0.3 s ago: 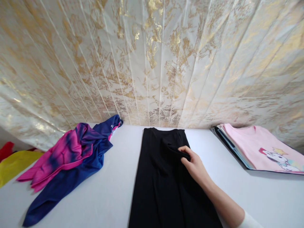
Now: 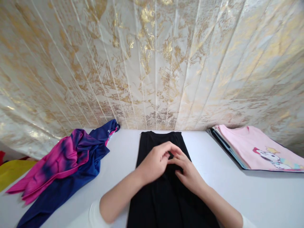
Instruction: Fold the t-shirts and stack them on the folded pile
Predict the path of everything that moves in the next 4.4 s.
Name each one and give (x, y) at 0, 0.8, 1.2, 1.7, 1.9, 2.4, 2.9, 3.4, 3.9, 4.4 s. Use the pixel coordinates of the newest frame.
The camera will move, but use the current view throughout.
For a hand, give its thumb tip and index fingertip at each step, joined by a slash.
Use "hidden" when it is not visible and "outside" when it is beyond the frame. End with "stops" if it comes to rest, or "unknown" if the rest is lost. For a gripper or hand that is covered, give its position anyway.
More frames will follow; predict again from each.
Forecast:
left hand: (165, 156)/(178, 153) (161, 172)/(172, 165) (169, 165)/(174, 165) (169, 166)/(172, 166) (170, 165)/(173, 166) (186, 201)/(181, 178) (189, 199)/(182, 177) (190, 186)/(186, 165) (156, 147)/(158, 145) (149, 145)/(151, 138)
right hand: (181, 172)/(166, 165) (189, 175)/(178, 168) (194, 176)/(182, 176) (193, 178)/(179, 173) (192, 179)/(177, 173) (193, 172)/(181, 166) (182, 161)/(172, 160) (177, 141)/(173, 136) (167, 144)/(169, 136) (163, 152)/(162, 145)

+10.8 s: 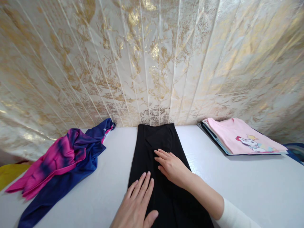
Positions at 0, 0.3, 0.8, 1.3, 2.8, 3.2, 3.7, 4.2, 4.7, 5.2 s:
black t-shirt: (161, 168) (160, 167) (160, 163) (158, 164) (158, 162) (158, 161) (156, 162) (157, 158) stops
left hand: (155, 209)/(156, 182) (144, 170)/(151, 161) (143, 170)/(153, 162) (139, 157)/(150, 151) (175, 167)/(175, 151) (179, 173)/(176, 156) (179, 186)/(176, 161) (171, 170)/(169, 155) (149, 153)/(151, 147) (145, 136)/(147, 136)
right hand: (161, 166)/(153, 159) (158, 153)/(155, 149) (154, 150)/(152, 155) (158, 148)/(152, 150) (176, 132)/(171, 129) (166, 137)/(164, 132) (164, 138)/(167, 131) (149, 134)/(149, 130) (151, 132)/(148, 131) (150, 167)/(145, 158)

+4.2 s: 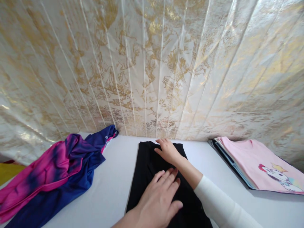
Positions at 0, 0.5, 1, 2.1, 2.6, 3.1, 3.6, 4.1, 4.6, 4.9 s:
left hand: (183, 207)/(180, 182) (156, 175)/(158, 167) (150, 151)/(153, 150) (147, 149)/(148, 152) (150, 149)/(152, 151) (149, 146)/(151, 148) (169, 150)/(170, 153) (164, 143)/(165, 145) (163, 142)/(163, 146) (176, 146)/(174, 142)
right hand: (155, 149)/(155, 143) (158, 147)/(155, 145) (156, 195)/(150, 181) unknown

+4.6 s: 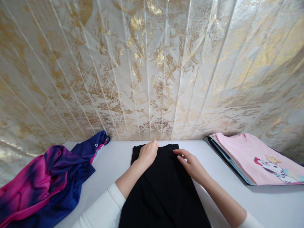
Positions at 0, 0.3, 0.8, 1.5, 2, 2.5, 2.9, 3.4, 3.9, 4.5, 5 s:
black t-shirt: (159, 183) (159, 183) (162, 197) stops
left hand: (158, 145)/(157, 148) (172, 147)/(169, 144) (146, 134)/(146, 139) outside/(139, 202) (133, 227)/outside (131, 199)/(133, 204) (57, 191)/(61, 190) outside outside outside unknown
right hand: (178, 159)/(172, 154) (184, 157)/(178, 153) (183, 157)/(177, 152) (165, 182)/(157, 169) (165, 207)/(155, 197) (166, 209)/(156, 199) (167, 213)/(156, 198) outside unknown

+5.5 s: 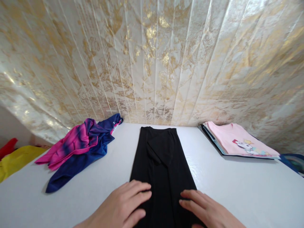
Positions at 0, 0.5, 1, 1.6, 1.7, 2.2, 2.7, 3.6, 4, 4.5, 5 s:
black t-shirt: (161, 170) (160, 161) (160, 160) (160, 160) (160, 160) (160, 160) (160, 160) (159, 155) stops
left hand: (143, 212)/(155, 198) (158, 159)/(167, 154) (164, 152)/(168, 152) (168, 156)/(168, 154) (169, 159)/(168, 153) (173, 170)/(172, 161) (177, 179)/(176, 164) (176, 177)/(174, 157) (160, 138)/(160, 135) (157, 135)/(156, 133) (154, 144)/(159, 139)
right hand: (192, 217)/(178, 204) (172, 156)/(167, 155) (178, 150)/(172, 146) (174, 155)/(169, 153) (174, 155)/(169, 154) (177, 151)/(172, 153) (173, 152)/(167, 151) (173, 133)/(172, 128) (176, 133)/(173, 127) (170, 138)/(167, 130) (160, 139)/(159, 130)

